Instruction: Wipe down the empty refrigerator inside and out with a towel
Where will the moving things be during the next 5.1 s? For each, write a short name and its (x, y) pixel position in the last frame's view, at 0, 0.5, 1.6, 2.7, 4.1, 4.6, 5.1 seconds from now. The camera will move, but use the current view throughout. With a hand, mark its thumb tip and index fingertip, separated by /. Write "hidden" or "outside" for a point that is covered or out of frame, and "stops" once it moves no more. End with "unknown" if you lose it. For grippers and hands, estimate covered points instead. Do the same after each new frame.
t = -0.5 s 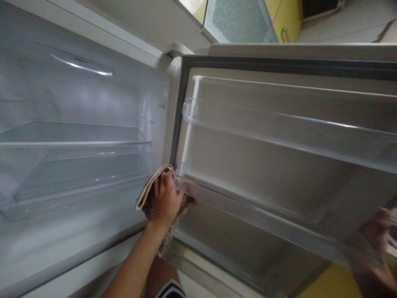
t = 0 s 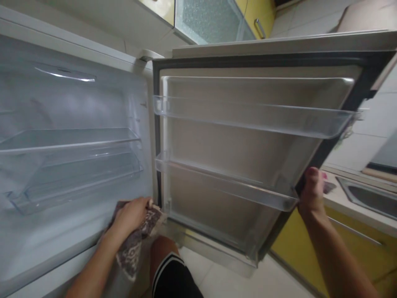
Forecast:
brown patterned towel: (138, 234) outside (168, 205) outside (213, 237) (241, 227) (274, 215)
refrigerator door with clear shelves: hidden (241, 161) (258, 176) (259, 167) (258, 170) (271, 181) (270, 195)
left hand: (147, 208)/(151, 210) (263, 262)/(251, 235) (187, 158)/(179, 172) (319, 223)/(274, 237) (235, 198)/(211, 197) unknown

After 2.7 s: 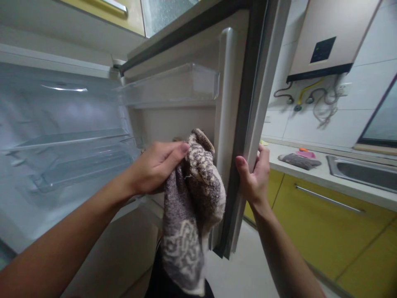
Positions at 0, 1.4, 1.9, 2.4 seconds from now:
brown patterned towel: (192, 203) (153, 181) (167, 170) (182, 156)
refrigerator door with clear shelves: (186, 131) (186, 133) (191, 138) (189, 147)
left hand: (189, 147)/(175, 166) (167, 153)/(159, 160) unknown
right hand: (236, 157)/(247, 148) (236, 155)/(247, 148) (234, 163)/(248, 149) (235, 165)/(251, 151)

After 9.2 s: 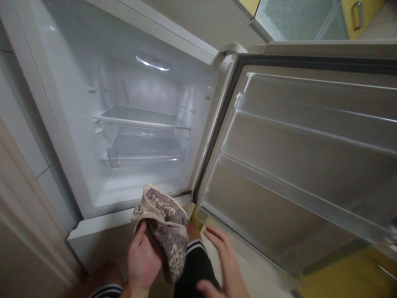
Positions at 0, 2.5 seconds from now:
brown patterned towel: (164, 228) (111, 251)
left hand: (149, 220)/(160, 214) (82, 270)/(75, 247)

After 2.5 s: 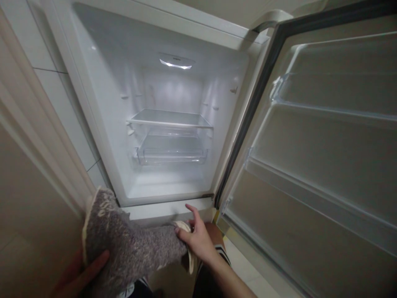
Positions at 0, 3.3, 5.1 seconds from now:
brown patterned towel: (133, 244) (147, 176) (153, 172)
left hand: (107, 258)/(108, 232) (139, 209)/(147, 191) (139, 208)/(149, 191)
right hand: (175, 231)/(184, 208) (142, 173)/(145, 168) (140, 178)/(143, 172)

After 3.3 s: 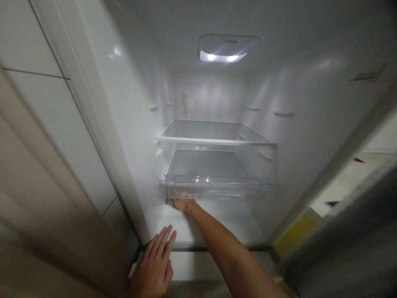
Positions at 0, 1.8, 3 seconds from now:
brown patterned towel: (175, 203) (182, 199) (202, 199)
right hand: (169, 198)/(173, 191) (167, 207)/(171, 197) (184, 194)/(187, 191)

